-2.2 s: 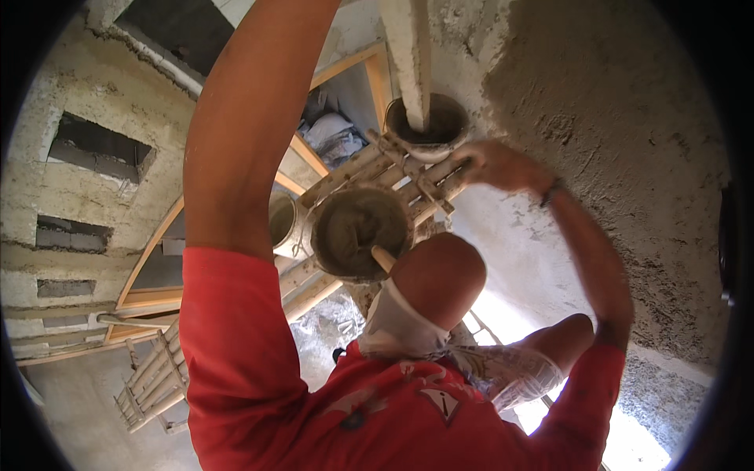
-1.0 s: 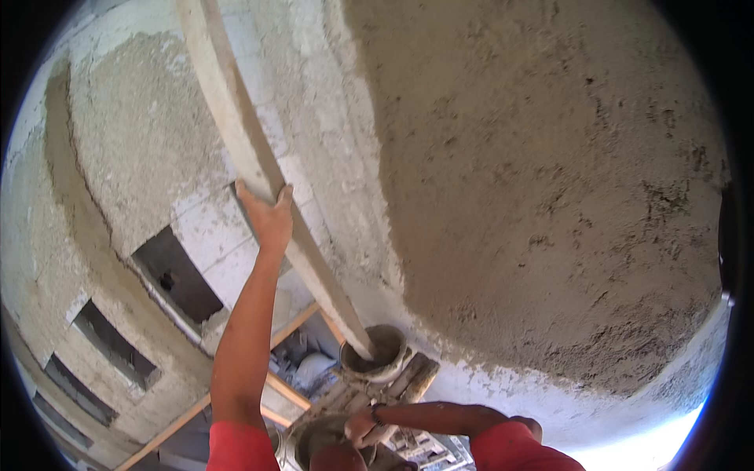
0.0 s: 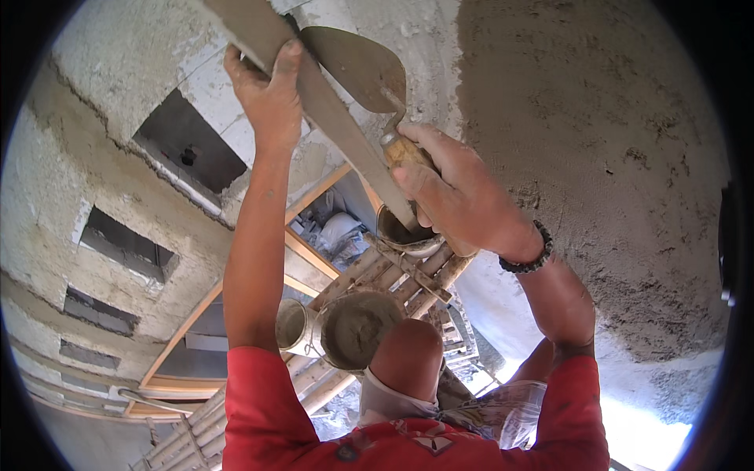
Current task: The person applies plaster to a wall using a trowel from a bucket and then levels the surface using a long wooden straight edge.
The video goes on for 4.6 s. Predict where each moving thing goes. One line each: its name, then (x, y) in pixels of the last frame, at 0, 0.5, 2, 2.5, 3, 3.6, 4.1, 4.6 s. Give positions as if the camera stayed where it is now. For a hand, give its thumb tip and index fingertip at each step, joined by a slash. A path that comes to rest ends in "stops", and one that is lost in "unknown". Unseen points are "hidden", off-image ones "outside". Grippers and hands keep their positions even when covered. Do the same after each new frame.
long wooden straight edge: (309, 88) (312, 113) (373, 100) (280, 58) (256, 104) (238, 147) (282, 118) (321, 66)
wooden-handled trowel: (372, 92) (401, 207) (404, 194) (452, 179) (428, 220) (481, 233) (509, 241) (543, 266)
left hand: (297, 40)/(252, 33) (276, 61)/(236, 53) outside unknown
right hand: (406, 175)/(403, 145) (418, 238)/(423, 239) (444, 236)/(443, 210) (465, 227)/(467, 206) (444, 232)/(449, 232) (504, 261)/(505, 262) (530, 280)/(529, 273) (546, 308)/(550, 300)

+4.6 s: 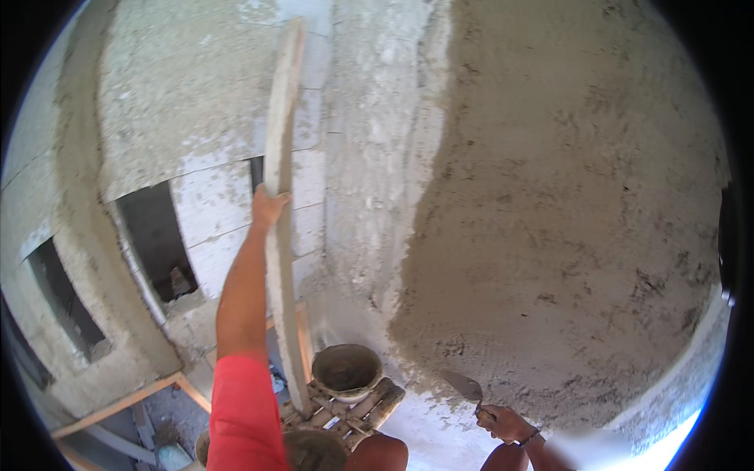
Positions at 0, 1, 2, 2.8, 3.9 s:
long wooden straight edge: (278, 218) (291, 332) stops
wooden-handled trowel: (469, 391) (525, 418) (478, 427) (516, 451) (504, 448)
small white water bucket: (204, 449) (204, 449) (204, 449) (219, 458) (193, 448)
left hand: (286, 199)/(264, 188) (342, 369)/(333, 344) outside (217, 464)/outside (180, 459)/(174, 448)
right hand: (475, 423)/(477, 417) (533, 446)/(534, 439) (501, 442)/(498, 435) (536, 463)/(540, 462) (523, 467)/(527, 466)

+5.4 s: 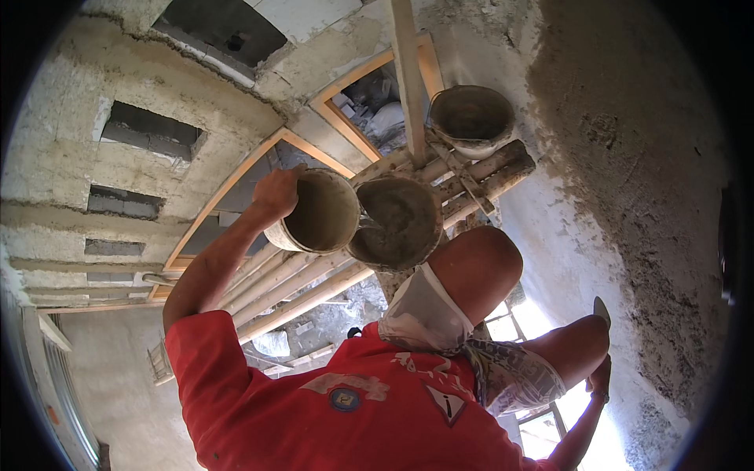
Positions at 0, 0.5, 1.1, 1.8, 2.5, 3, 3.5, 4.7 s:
wooden-handled trowel: (602, 314) (599, 299) (386, 175) (393, 211) (381, 200) (373, 188) (397, 198) (554, 203)
dark bucket of plaster: (395, 223) (395, 223) (395, 223) (395, 223) (395, 223) (395, 223) (395, 223) (361, 217)
small white water bucket: (316, 212) (304, 217) (300, 214) (315, 218) (314, 219) (314, 209) (310, 205) (310, 205)
left hand: (286, 187)/(302, 168) (281, 191)/(288, 173) (274, 227)/(273, 225) (295, 230)/(294, 229) (305, 234)/(306, 232) (306, 225)/(307, 222) (327, 231)/(337, 237) (366, 189)/(365, 202)
right hand: (587, 361)/(589, 361) (599, 339)/(601, 338) (420, 176)/(422, 175) (423, 207)/(430, 207) (410, 201)/(415, 201) (399, 186)/(408, 184) (413, 206)/(421, 205) (571, 247)/(574, 235)

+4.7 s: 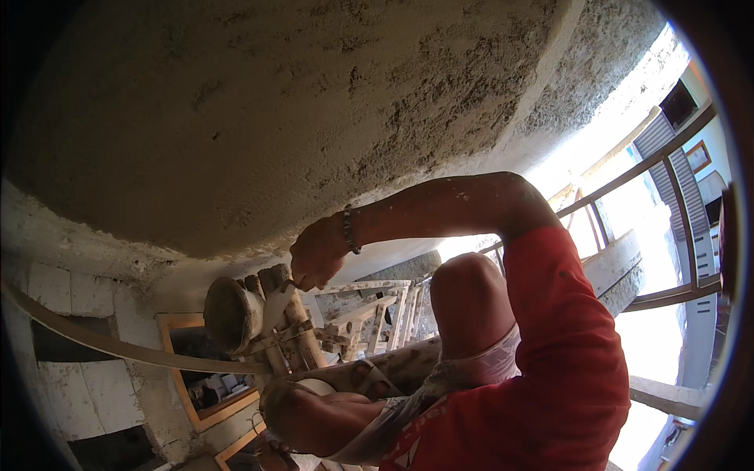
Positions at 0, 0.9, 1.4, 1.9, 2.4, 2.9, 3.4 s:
wooden-handled trowel: (278, 306) (657, 258) (701, 243) (707, 267) hidden (709, 165) hidden
dark bucket of plaster: (278, 455) (283, 452) outside outside outside outside outside
left hand: (262, 439)/(271, 443) (259, 464)/(271, 465) outside outside outside outside outside
right hand: (321, 291)/(313, 282) (682, 278)/(679, 278) unknown

